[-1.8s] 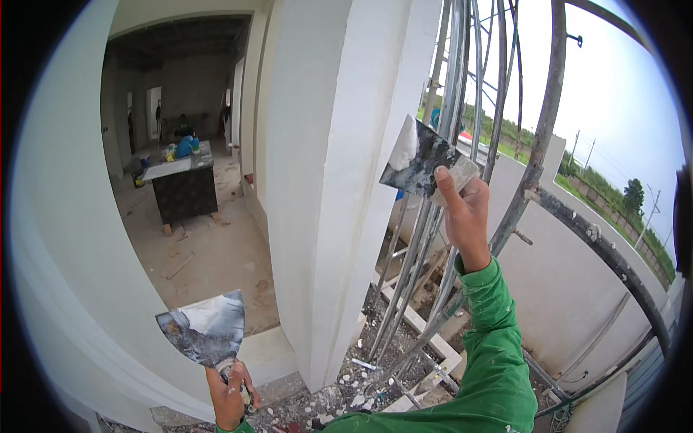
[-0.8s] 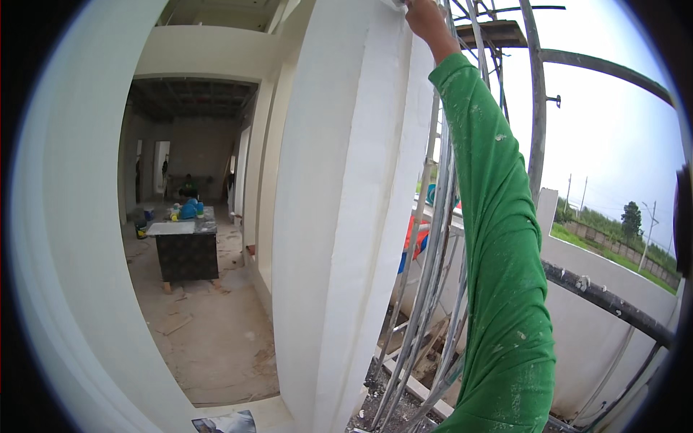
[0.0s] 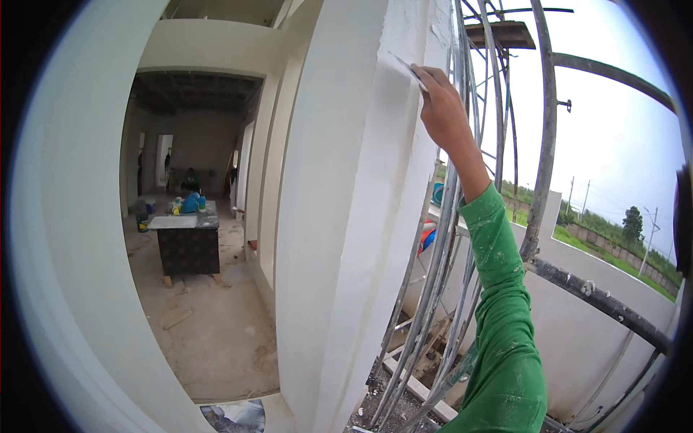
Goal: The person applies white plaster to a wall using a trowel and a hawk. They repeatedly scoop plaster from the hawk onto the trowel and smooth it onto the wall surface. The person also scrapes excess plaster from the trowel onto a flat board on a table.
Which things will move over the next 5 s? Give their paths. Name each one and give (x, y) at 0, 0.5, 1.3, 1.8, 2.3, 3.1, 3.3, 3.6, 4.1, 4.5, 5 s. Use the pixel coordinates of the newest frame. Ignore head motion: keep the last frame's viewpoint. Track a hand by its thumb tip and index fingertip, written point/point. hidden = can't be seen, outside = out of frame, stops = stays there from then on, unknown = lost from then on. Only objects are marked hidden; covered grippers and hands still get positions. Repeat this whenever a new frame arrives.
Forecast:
wide putty knife with handle: (235, 419) (238, 425) (241, 429) outside outside outside outside outside outside outside outside
small rectangular steel scraper: (409, 71) hidden hidden (400, 114) (353, 427) (374, 397) outside outside outside outside outside
right hand: (426, 80)/(417, 58) (419, 13)/(410, 2) (426, 2)/outside (415, 139)/(401, 105) (351, 427)/(333, 409) (385, 409)/(368, 397) outside outside outside outside outside

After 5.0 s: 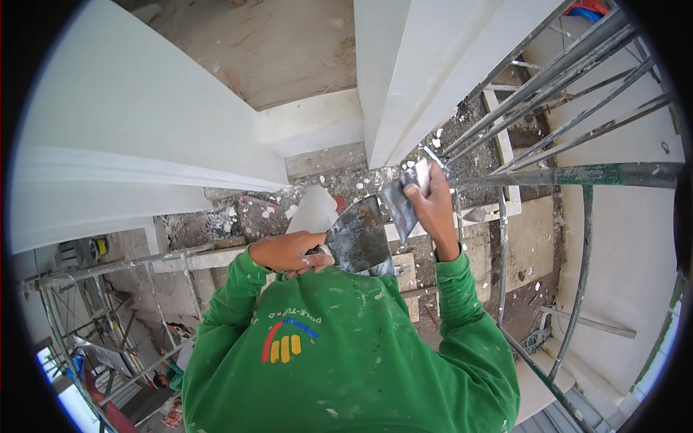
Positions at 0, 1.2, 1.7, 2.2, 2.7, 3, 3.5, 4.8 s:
wide putty knife with handle: (355, 240) (204, 18) (218, 26) outside outside outside outside outside
small rectangular steel scraper: (406, 200) (297, 29) outside outside outside outside outside outside
left hand: (329, 258)/(316, 259) (209, 24)/(211, 23) (223, 30)/(223, 29) outside outside outside outside outside
right hand: (403, 189)/(415, 180) (299, 30)/(303, 30) (341, 76)/(349, 76) outside outside outside outside outside

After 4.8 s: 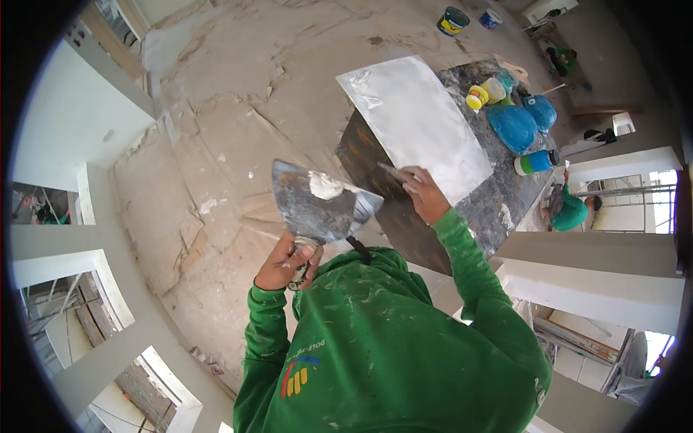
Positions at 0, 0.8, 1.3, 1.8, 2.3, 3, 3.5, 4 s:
wide putty knife with handle: (319, 208) (317, 67) (327, 76) (303, 93) (230, 36) (268, 70) (337, 121) (374, 163)
small rectangular steel scraper: (396, 174) (363, 75) (586, 148) (416, 199) (326, 98) (450, 263) (482, 259) (475, 225)
left hand: (307, 248)/(314, 226) (331, 98)/(325, 82) (309, 91)/(312, 89) (275, 97)/(278, 99) (208, 49)/(232, 45) (247, 84)/(258, 81) (322, 143)/(327, 136) (364, 194)/(366, 181)
right hand: (412, 192)/(398, 172) (370, 94)/(362, 79) (585, 142)/(596, 134) (417, 201)/(427, 201) (310, 81)/(336, 76) (452, 261)/(451, 267) (482, 250)/(481, 256) (475, 219)/(474, 223)

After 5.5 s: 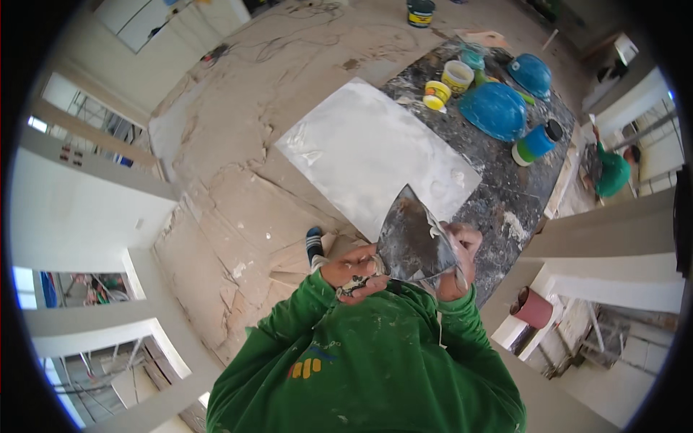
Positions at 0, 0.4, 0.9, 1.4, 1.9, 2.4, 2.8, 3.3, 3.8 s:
wide putty knife with handle: (409, 244) (361, 182) (311, 180) (339, 165) (324, 170) (312, 166) (306, 177) (318, 177) (308, 202)
small rectangular steel scraper: (455, 258) (433, 214) (400, 202) (359, 215) (352, 190) (367, 197) (434, 136) (334, 220) (397, 166)
left hand: (366, 268)/(388, 245) (360, 241)/(357, 222) (331, 227)/(326, 211) (351, 222)/(346, 205) (346, 226)/(342, 205) (328, 220)/(325, 198) (315, 228)/(305, 195) (328, 236)/(316, 221) (305, 241)/(300, 229)
right hand: (446, 241)/(443, 225) (436, 236)/(429, 219) (401, 227)/(397, 204) (366, 240)/(356, 213) (364, 223)/(348, 192) (378, 226)/(368, 198) (434, 169)/(432, 135) (350, 240)/(331, 214) (387, 180)/(388, 150)

